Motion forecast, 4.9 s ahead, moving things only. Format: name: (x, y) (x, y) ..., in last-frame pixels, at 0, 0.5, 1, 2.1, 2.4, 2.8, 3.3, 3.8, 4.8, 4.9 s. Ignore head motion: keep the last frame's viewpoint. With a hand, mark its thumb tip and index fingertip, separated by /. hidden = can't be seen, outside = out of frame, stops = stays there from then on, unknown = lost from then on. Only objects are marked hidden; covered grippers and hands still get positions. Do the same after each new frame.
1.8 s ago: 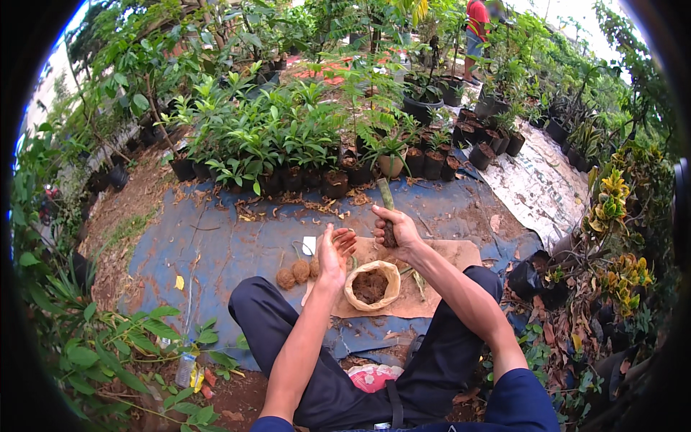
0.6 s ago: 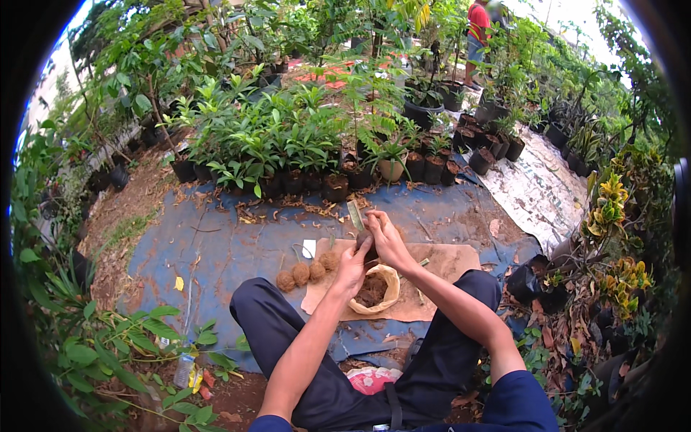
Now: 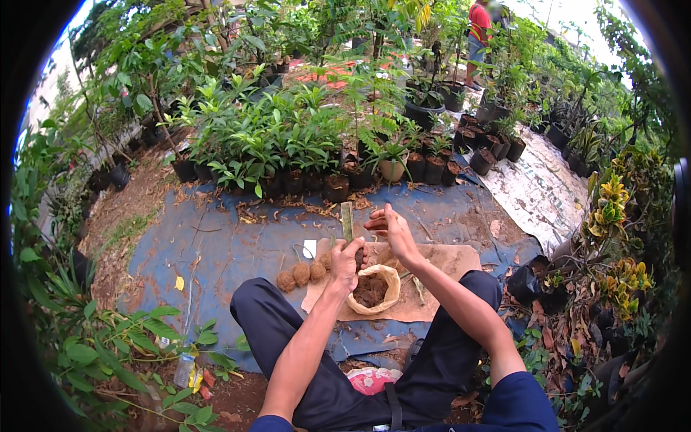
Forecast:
left hand: (362, 237)/(361, 244) (348, 236)/(356, 244) (348, 234)/(355, 241) (343, 229)/(358, 231) (344, 229)/(357, 231) (355, 235)/(359, 234) (350, 230)/(361, 233) (346, 226)/(355, 240) (347, 233)/(365, 236) (352, 234)/(367, 235)

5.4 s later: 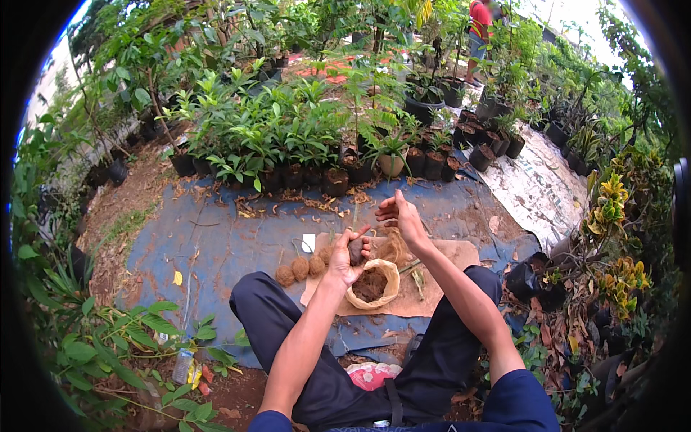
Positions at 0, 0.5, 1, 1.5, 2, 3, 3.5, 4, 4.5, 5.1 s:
soil ball with green leaf cutting: (356, 247) (356, 249) (354, 241) (354, 233) (365, 240) (394, 216) (393, 209) (397, 214) (383, 212) (397, 215)
left hand: (354, 231)/(367, 227) (357, 226)/(360, 237) (348, 222)/(359, 231) (334, 218)/(358, 223) (339, 224)/(336, 218) (339, 224)/(331, 218) (339, 224)/(332, 219) (338, 223)/(340, 222) (336, 223)/(339, 223) (343, 221)/(352, 224)
right hand: (400, 190)/(383, 207) (399, 190)/(382, 208) (399, 190)/(383, 207) (384, 199)/(379, 213) (361, 229)/(363, 232) (395, 197)/(386, 200) (394, 194)/(389, 201) (393, 195)/(389, 203) (383, 200)/(379, 205) (387, 197)/(391, 210)

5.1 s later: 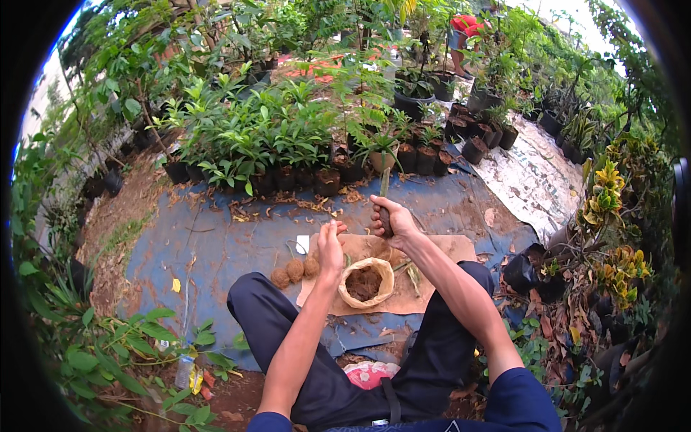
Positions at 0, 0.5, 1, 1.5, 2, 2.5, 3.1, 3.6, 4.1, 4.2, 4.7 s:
soil ball with green leaf cutting: (384, 213) (377, 213) (372, 215) (354, 233) (353, 238) (353, 234) (347, 235) (344, 234) stops
left hand: (331, 222)/(341, 224) (333, 219)/(345, 222) (338, 219)/(352, 222) (349, 221)/(355, 220) (353, 225)/(358, 231) (348, 221)/(359, 223) (348, 220)/(355, 225) (343, 221)/(351, 224) (343, 218)/(351, 221) (341, 218)/(348, 223) (338, 216)/(341, 225)
right hand: (374, 196)/(378, 208) (375, 199)/(366, 201) (366, 206)/(366, 212) (359, 218)/(356, 208) (362, 212)/(361, 213) (368, 208)/(366, 211) stops

